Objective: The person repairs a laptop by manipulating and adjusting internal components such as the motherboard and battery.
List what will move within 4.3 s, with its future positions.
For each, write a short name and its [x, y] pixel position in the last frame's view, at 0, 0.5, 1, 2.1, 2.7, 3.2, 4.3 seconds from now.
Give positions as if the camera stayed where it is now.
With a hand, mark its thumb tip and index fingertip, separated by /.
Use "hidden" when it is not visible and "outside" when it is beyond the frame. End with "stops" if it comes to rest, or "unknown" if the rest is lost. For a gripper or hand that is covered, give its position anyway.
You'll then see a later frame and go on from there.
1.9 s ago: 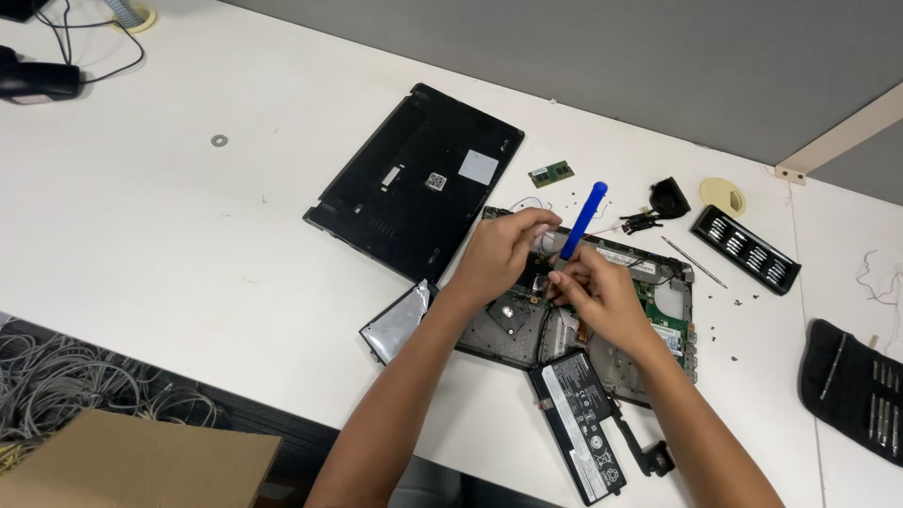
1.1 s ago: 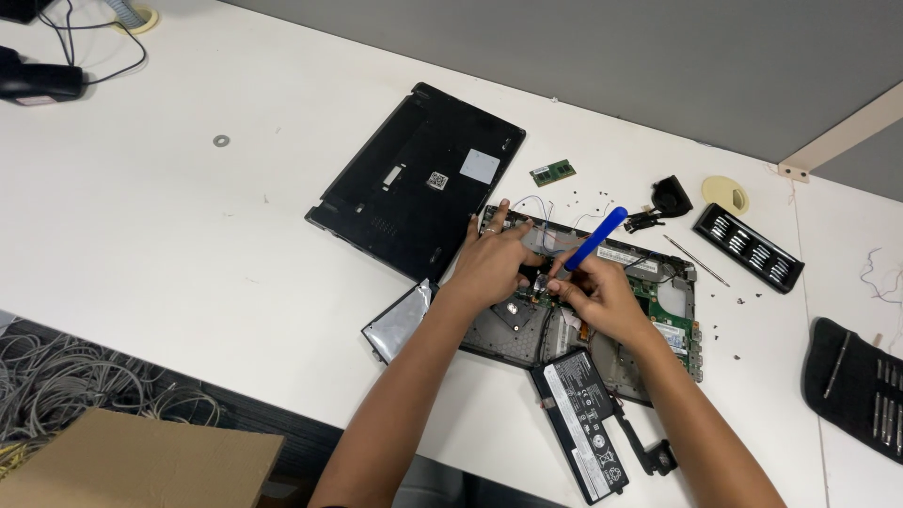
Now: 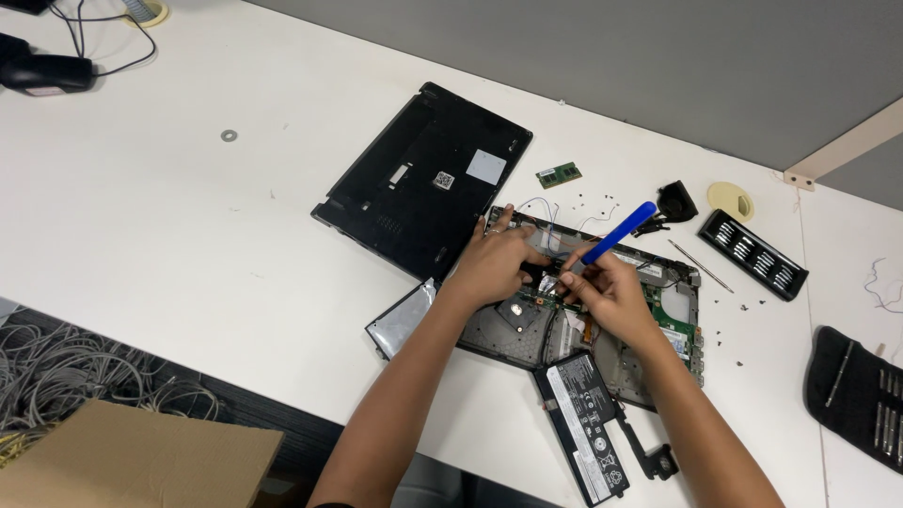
blue-handled screwdriver: [594, 253] [629, 237] [668, 230] [794, 227] [791, 222] [793, 235] [788, 322]
left hand: [528, 283]/[547, 268] [565, 298]/[564, 254] [548, 239]/[544, 234] [568, 211]/[570, 217] [581, 192]/[577, 193] [560, 271]/[563, 266] [581, 322]/[590, 281]
right hand: [565, 277]/[568, 263] [593, 253]/[594, 245] [622, 237]/[625, 231] [734, 220]/[736, 218] [731, 217]/[734, 215] [727, 232]/[738, 227] [732, 313]/[734, 313]

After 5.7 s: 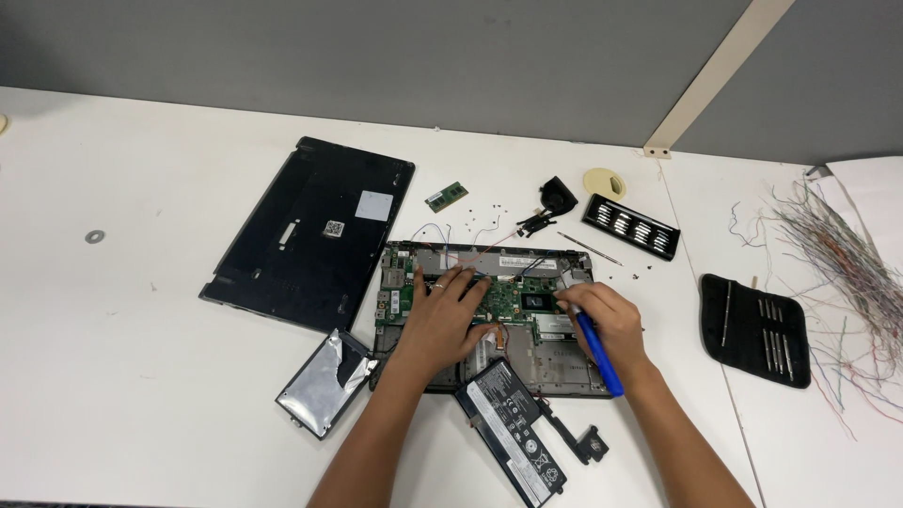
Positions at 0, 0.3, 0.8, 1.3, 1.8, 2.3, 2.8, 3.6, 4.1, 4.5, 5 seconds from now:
blue-handled screwdriver: [587, 329] [563, 329] [601, 303] [540, 310] [530, 312] [520, 318] [523, 314] [616, 287] [630, 270] stops
left hand: [493, 329]/[484, 279] [494, 329]/[483, 280] [498, 323]/[488, 277] [492, 299]/[493, 254] [488, 296]/[490, 263] [481, 290]/[483, 272] [481, 291]/[482, 276] [481, 288]/[481, 289] [479, 319]/[464, 266] [479, 323]/[478, 269] [479, 314]/[477, 274]
right hand: [568, 302]/[561, 294] [576, 301]/[563, 294] [573, 301]/[571, 312] [538, 329]/[557, 343] [534, 331]/[558, 350] [528, 340]/[557, 354] [531, 333]/[551, 340] [592, 281]/[598, 274] [608, 270]/[604, 273] stops

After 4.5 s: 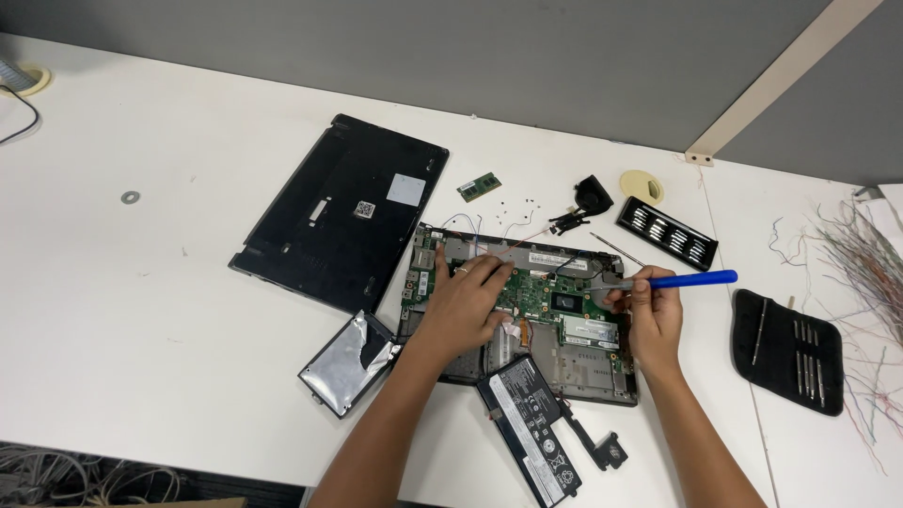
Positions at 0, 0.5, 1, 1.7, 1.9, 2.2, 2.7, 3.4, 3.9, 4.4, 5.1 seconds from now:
blue-handled screwdriver: [665, 281] [664, 282] [656, 283] [650, 286] [667, 301] [645, 310] [617, 316] stops
left hand: [502, 320]/[507, 265] [503, 311]/[505, 269] [510, 317]/[506, 273] [514, 323]/[504, 273] [490, 287]/[486, 254] [439, 298]/[435, 251] [437, 303]/[435, 253] [433, 302]/[431, 253] [433, 301]/[433, 258] [429, 301]/[433, 259] [433, 307]/[431, 269]
right hand: [640, 280]/[635, 277] [643, 279]/[639, 277] [638, 280]/[632, 279] [624, 284]/[630, 282] [636, 283]/[636, 282] [595, 328]/[619, 303] [571, 343]/[601, 309] stops

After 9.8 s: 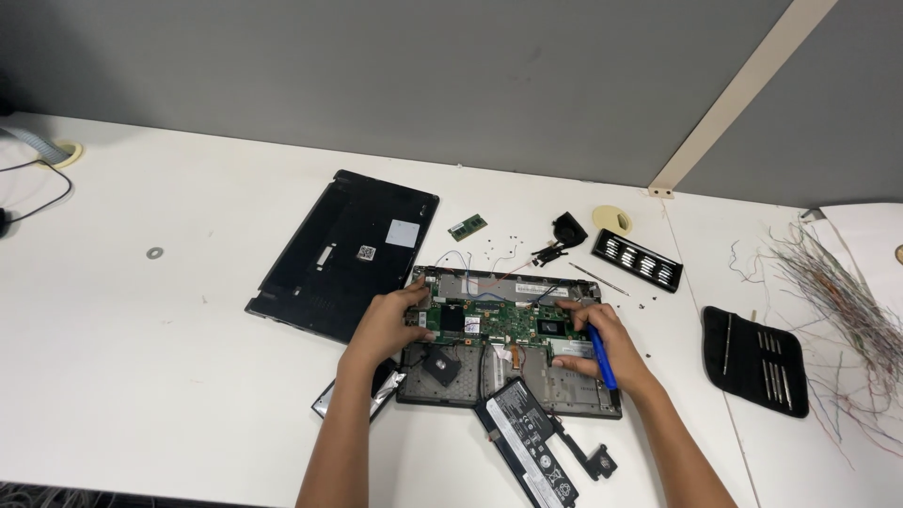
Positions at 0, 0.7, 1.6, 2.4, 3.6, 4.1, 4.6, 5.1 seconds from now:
blue-handled screwdriver: [594, 337] [596, 338] [677, 315] [636, 269] [615, 270] [616, 258] [601, 251] [613, 253]
left hand: [430, 340]/[429, 288] [431, 341]/[429, 291] [457, 330]/[450, 296] [452, 327]/[447, 300] [501, 303]/[499, 282] [624, 251]/[646, 214] [618, 240]/[612, 216] [618, 251]/[622, 224]
right hand: [552, 364]/[579, 333] [553, 364]/[579, 332] [654, 299]/[632, 298] [619, 273]/[627, 267] [602, 276]/[603, 272] [603, 279]/[600, 274] [598, 265]/[602, 254] [601, 263]/[607, 239]

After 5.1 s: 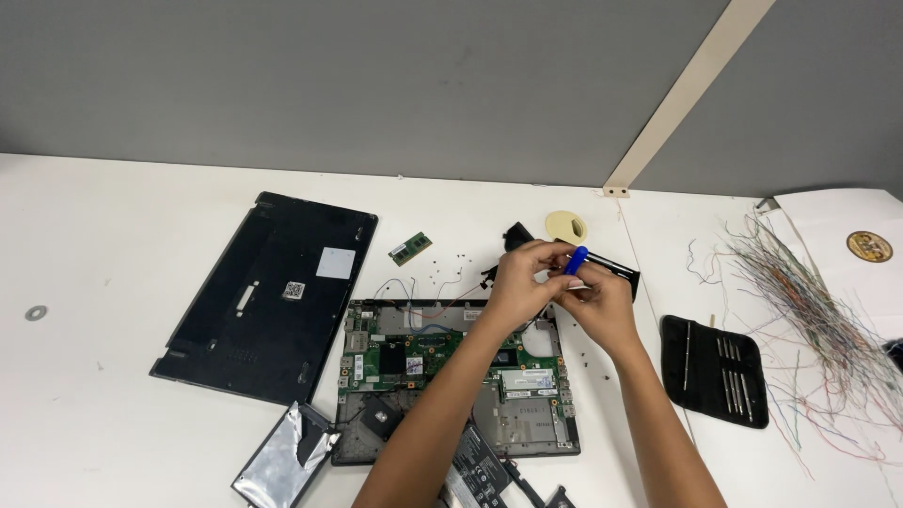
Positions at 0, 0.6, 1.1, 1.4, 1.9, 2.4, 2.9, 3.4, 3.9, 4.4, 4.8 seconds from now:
blue-handled screwdriver: [566, 279] [562, 278] [559, 276] [558, 273] [549, 271] [544, 268] [542, 265] [543, 263] [545, 266] [561, 272] [575, 273]
left hand: [571, 278]/[573, 248] [578, 275]/[572, 246] [574, 274]/[573, 238] [566, 267]/[579, 238] [555, 261]/[560, 233] [550, 255]/[554, 228] [546, 250]/[551, 222] [547, 249]/[548, 220] [553, 252]/[549, 227] [571, 263]/[568, 236] [580, 272]/[584, 238]
right hand: [554, 290]/[559, 263] [557, 289]/[556, 261] [557, 289]/[557, 270] [560, 288]/[556, 269] [559, 294]/[556, 281] [559, 308]/[556, 299] [541, 321]/[545, 305] [581, 308]/[584, 299] [594, 333]/[589, 323] [561, 297]/[562, 278] [569, 282]/[568, 270]

